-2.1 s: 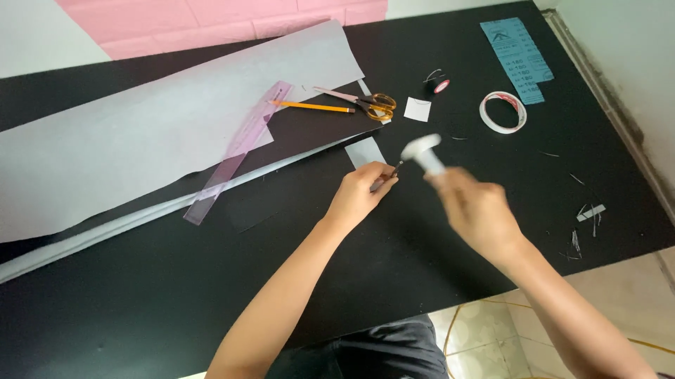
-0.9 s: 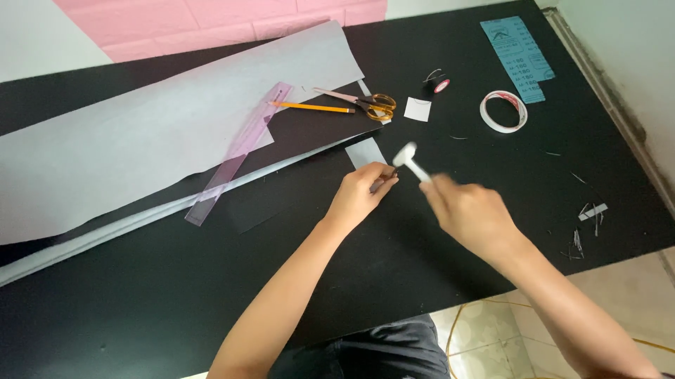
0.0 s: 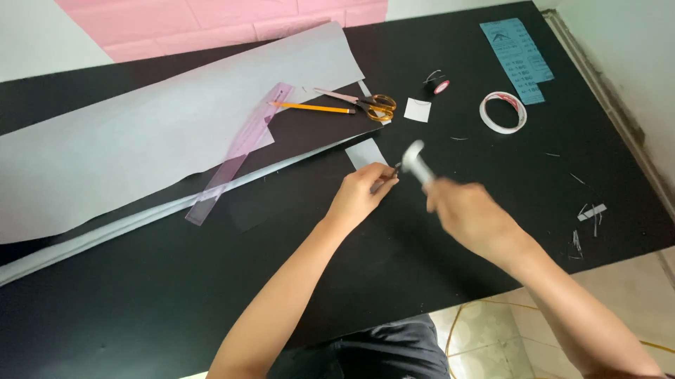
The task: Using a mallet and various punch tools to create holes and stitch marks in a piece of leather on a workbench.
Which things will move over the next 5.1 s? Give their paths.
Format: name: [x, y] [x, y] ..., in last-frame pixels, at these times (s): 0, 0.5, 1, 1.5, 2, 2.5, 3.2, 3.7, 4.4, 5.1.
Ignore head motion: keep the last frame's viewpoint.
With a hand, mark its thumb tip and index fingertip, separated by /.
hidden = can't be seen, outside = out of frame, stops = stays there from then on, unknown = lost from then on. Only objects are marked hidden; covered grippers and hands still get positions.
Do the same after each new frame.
white mallet: [425, 176] [461, 159] [431, 174] [435, 170] [466, 164] [424, 159] [407, 151] stops
left hand: [399, 180]/[394, 174] [400, 179]/[397, 174] [401, 180]/[400, 175] [402, 179]/[401, 174] [400, 179]/[399, 175] [398, 178]/[397, 174] [392, 181]/[400, 177] [379, 178]/[391, 175] stops
right hand: [438, 200]/[434, 214] [461, 177]/[441, 187] [436, 189]/[436, 209] [433, 191]/[436, 204] [469, 179]/[446, 192] [424, 167]/[435, 168] [400, 165]/[399, 169] [389, 165]/[396, 177] [405, 159]/[402, 176] [391, 161]/[400, 180]

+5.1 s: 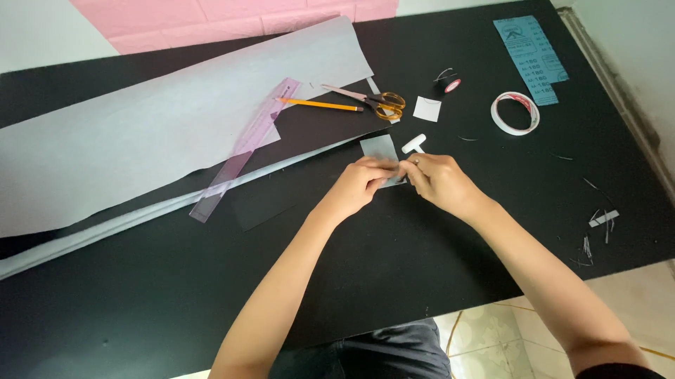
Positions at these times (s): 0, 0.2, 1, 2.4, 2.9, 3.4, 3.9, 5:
metal pronged stitching punch: [409, 169] [414, 170] [457, 175] [550, 237] [568, 255] [555, 244] [551, 245] [516, 193]
small black leather piece with gray back: [382, 157] [382, 156] [383, 155] [459, 240] [469, 260] [467, 263] [466, 271] [435, 239]
left hand: [387, 179]/[398, 175] [385, 178]/[398, 175] [394, 170]/[389, 168] [460, 252]/[466, 207] [465, 268]/[469, 217] [471, 274]/[474, 222] [471, 282]/[472, 224] [442, 210]/[440, 213]
right hand: [400, 160]/[409, 180] [409, 160]/[410, 176] [459, 139]/[447, 157] [491, 247]/[506, 265] [504, 271]/[514, 278] [501, 261]/[508, 272] [496, 260]/[505, 278] [464, 197]/[465, 196]

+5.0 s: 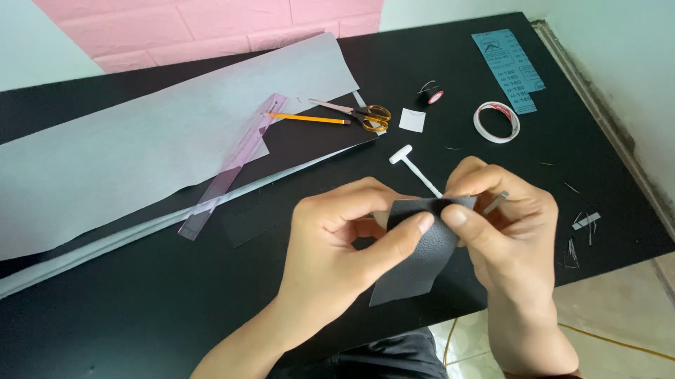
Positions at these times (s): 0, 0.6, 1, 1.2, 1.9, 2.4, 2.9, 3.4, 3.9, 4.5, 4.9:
metal pronged stitching punch: [495, 203] [504, 211] [546, 247] [521, 261] [505, 221] [462, 276] [469, 288] [470, 289] [476, 287] [472, 272] [417, 174]
small black leather piece with gray back: [420, 251] [416, 245] [425, 231] [421, 248] [426, 247] [460, 226] [470, 230] [470, 230] [461, 215] [457, 201] [410, 200]
left hand: [425, 223]/[424, 226] [418, 215]/[422, 219] [416, 209]/[423, 206] [425, 213]/[430, 185] [419, 225]/[435, 195] [429, 233]/[431, 207] [433, 245]/[432, 219] [427, 239]/[431, 222] [435, 238]/[437, 221] [420, 224]/[429, 210] [397, 184]/[404, 166]
right hand: [446, 209]/[447, 207] [537, 172]/[478, 181] [658, 292]/[596, 229] [602, 332]/[550, 261] [592, 239]/[518, 222] [489, 357]/[484, 306] [433, 307]/[495, 307] [474, 324]/[501, 321] [498, 345]/[508, 315] [533, 338]/[506, 296] [444, 187]/[431, 179]

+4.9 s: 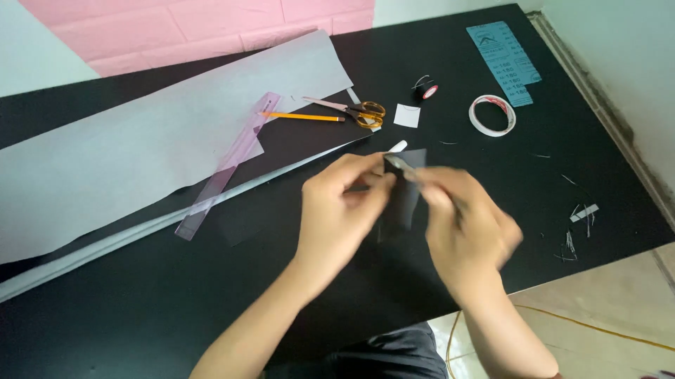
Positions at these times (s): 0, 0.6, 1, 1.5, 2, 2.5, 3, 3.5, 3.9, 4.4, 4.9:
white mallet: [400, 146] [400, 146] [400, 146] [400, 146] [400, 146] [435, 150] [439, 151] [442, 160] [420, 194] [393, 177] [397, 169]
metal pronged stitching punch: [407, 169] [385, 170] [373, 168] [373, 168] [369, 164] [377, 168] [386, 181] [384, 183] [384, 194] [386, 199] [391, 195]
small black leather piece with gray back: [402, 196] [387, 206] [379, 210] [366, 211] [363, 198] [363, 198] [369, 212] [369, 217] stops
left hand: [387, 180]/[394, 162] [375, 182]/[372, 177] [359, 188]/[349, 182] [384, 251]/[375, 240] [373, 165]/[368, 164] [380, 173]/[380, 167] [387, 188]/[389, 183] [389, 193]/[386, 190] [393, 196]/[390, 194] [393, 205]/[393, 197] [378, 213]/[378, 199]
right hand: [434, 182]/[421, 175] [374, 168]/[374, 170] [360, 169]/[366, 178] [369, 170]/[368, 177] [371, 180]/[368, 169] [446, 169]/[439, 164] [448, 162]/[438, 165] [450, 171]/[435, 176] [434, 200]/[424, 199] [391, 189]/[390, 190] [397, 178]/[399, 190]

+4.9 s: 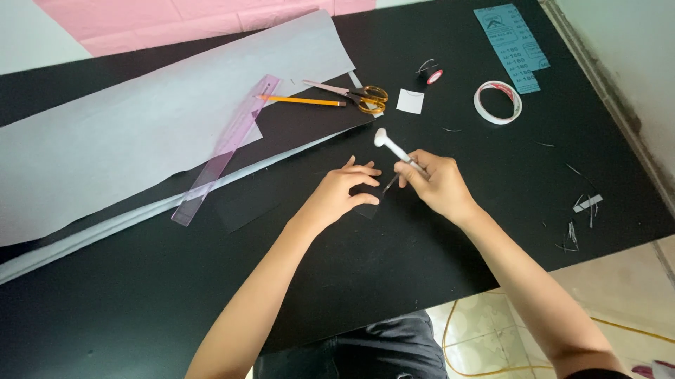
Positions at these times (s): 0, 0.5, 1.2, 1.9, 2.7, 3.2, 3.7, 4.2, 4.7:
white mallet: [400, 154] [393, 157] [422, 144] [439, 153] [445, 155] [451, 144] [456, 151] stops
metal pronged stitching punch: [393, 181] [393, 180] [410, 171] [426, 158] [428, 153] [430, 154] [432, 164] [405, 165] [397, 159]
small black leather piece with gray back: [367, 203] [367, 205] [367, 203] [368, 202] [360, 197] [360, 200] [365, 213] [366, 182] [365, 183]
left hand: [379, 200]/[379, 185] [376, 201]/[376, 185] [375, 197]/[373, 187] [372, 194]/[372, 186] [378, 188]/[374, 177] [387, 188]/[373, 187] [373, 204]/[374, 191] [360, 183]/[370, 168] [361, 183]/[370, 168]
right hand: [399, 164]/[401, 176] [393, 168]/[397, 175] [420, 157]/[414, 169] [438, 170]/[435, 163] [452, 166]/[453, 168] [436, 165]/[443, 162] [441, 166]/[438, 161] [398, 161]/[395, 164] [394, 153]/[387, 168]

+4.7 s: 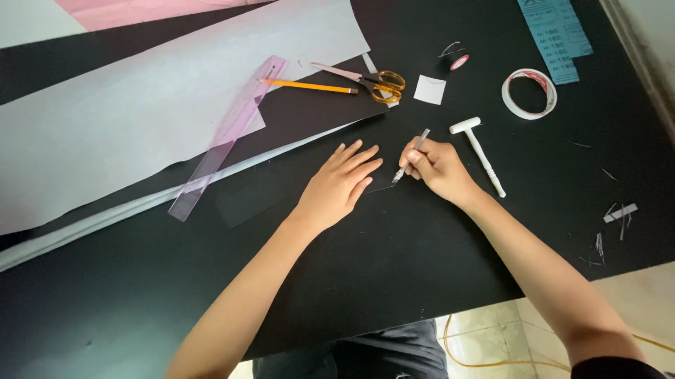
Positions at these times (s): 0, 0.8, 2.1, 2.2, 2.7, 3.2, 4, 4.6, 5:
metal pronged stitching punch: [411, 155] [410, 158] [411, 159] [412, 158] [411, 159] [409, 162] [401, 168] [401, 164] [404, 170]
left hand: [370, 179]/[382, 163] [369, 178]/[382, 162] [367, 181]/[386, 166] [367, 180]/[385, 166] [368, 180]/[386, 166] [367, 180]/[385, 168] [367, 179]/[384, 167] [401, 183]/[402, 160] [408, 172]/[405, 169]
right hand: [408, 148]/[401, 163] [406, 150]/[400, 166] [407, 152]/[400, 166] [408, 152]/[401, 167] [406, 152]/[400, 167] [401, 158]/[398, 169] [389, 169]/[395, 175] [393, 173]/[406, 182] [461, 164]/[492, 141]

